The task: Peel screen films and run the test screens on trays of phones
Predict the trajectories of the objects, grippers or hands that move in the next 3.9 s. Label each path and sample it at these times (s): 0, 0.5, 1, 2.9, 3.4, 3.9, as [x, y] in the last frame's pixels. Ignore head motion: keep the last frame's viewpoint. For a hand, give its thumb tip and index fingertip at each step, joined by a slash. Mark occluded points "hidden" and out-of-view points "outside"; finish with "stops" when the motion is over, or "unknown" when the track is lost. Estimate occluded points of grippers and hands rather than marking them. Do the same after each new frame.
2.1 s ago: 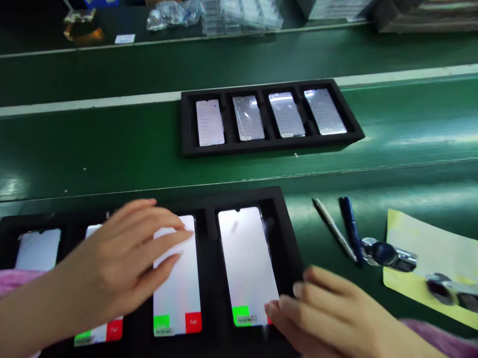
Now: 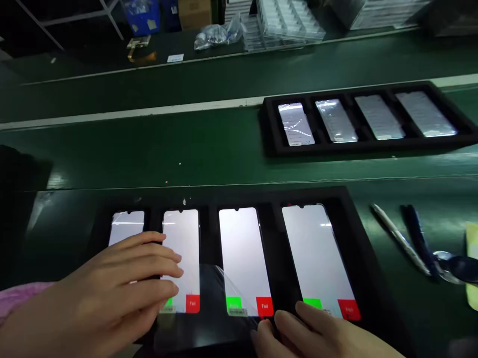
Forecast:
clear phone screen film: hidden [244, 269] [247, 212] hidden [239, 253] [239, 253]
clear phone screen film: [182, 261] [182, 261] [182, 261] [182, 261] [182, 261] [170, 277]
left hand: [155, 283]/[178, 293] [159, 230]/[169, 215] [158, 219]/[163, 212] [164, 217]/[170, 215] unknown

